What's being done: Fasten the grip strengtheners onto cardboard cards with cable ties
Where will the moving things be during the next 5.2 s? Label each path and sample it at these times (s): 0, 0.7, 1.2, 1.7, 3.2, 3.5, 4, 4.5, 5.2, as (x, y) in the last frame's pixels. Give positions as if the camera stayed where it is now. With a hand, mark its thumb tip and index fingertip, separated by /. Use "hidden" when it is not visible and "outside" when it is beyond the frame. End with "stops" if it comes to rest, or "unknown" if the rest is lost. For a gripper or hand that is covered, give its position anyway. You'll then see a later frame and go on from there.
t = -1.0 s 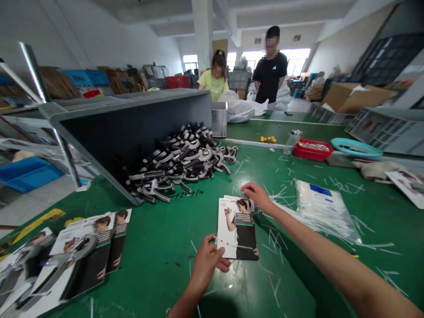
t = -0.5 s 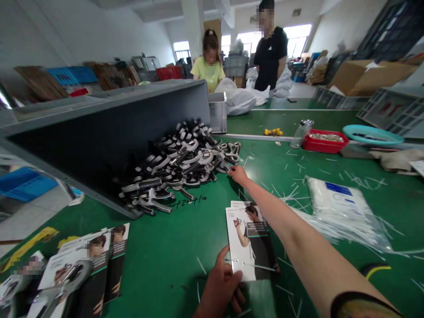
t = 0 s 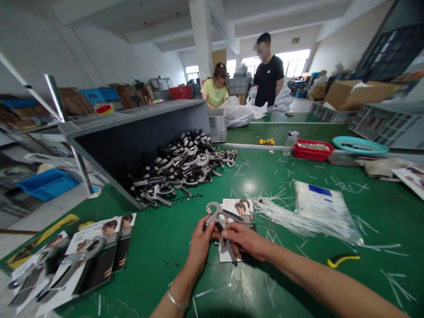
grey and black grip strengthener: (220, 220) (208, 213) (211, 219) (212, 222) (230, 214) (236, 227) (237, 229) stops
left hand: (212, 222)/(211, 216) (203, 221)/(203, 217) (205, 224)/(206, 217) (206, 225)/(206, 218) (223, 214)/(224, 209) (227, 230)/(229, 225) (235, 220)/(236, 220) (236, 224)/(236, 224) (235, 225)/(235, 226)
right hand: (227, 234)/(229, 240) (228, 179)/(227, 180) (290, 218)/(289, 216) unknown

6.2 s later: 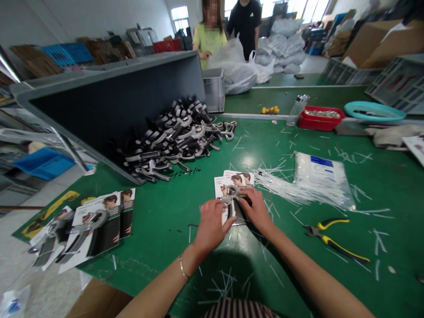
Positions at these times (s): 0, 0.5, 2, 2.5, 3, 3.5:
left hand: (236, 219)/(231, 212) (227, 217)/(224, 216) (234, 211)/(234, 211) stops
right hand: (241, 200)/(237, 197) (235, 213)/(236, 214) (238, 211)/(237, 211) (241, 208)/(236, 209) (241, 210)/(241, 212) (240, 210)/(241, 212)

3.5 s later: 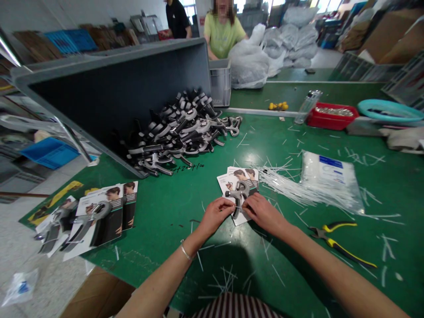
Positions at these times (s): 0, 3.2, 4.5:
grey and black grip strengthener: (239, 194) (246, 196) (234, 206)
printed cardboard card: (238, 197) (248, 200) (235, 213)
yellow-handled cutting pliers: (329, 236) hidden (256, 210)
left hand: (235, 208)/(235, 209) (236, 199)/(232, 200) (223, 201)/(223, 202)

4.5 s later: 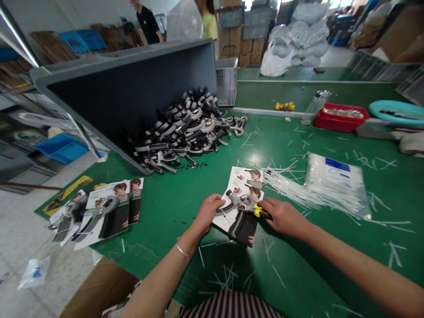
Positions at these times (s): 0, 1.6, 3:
grey and black grip strengthener: (237, 206) (127, 200) (127, 200)
printed cardboard card: (237, 213) (130, 202) (130, 202)
yellow-handled cutting pliers: (258, 210) (273, 270) (273, 270)
left hand: (226, 201)/(226, 202) (201, 194)/(201, 191) (253, 187)/(254, 183)
right hand: (264, 216)/(258, 208) (286, 229)/(277, 219) (270, 198)/(269, 208)

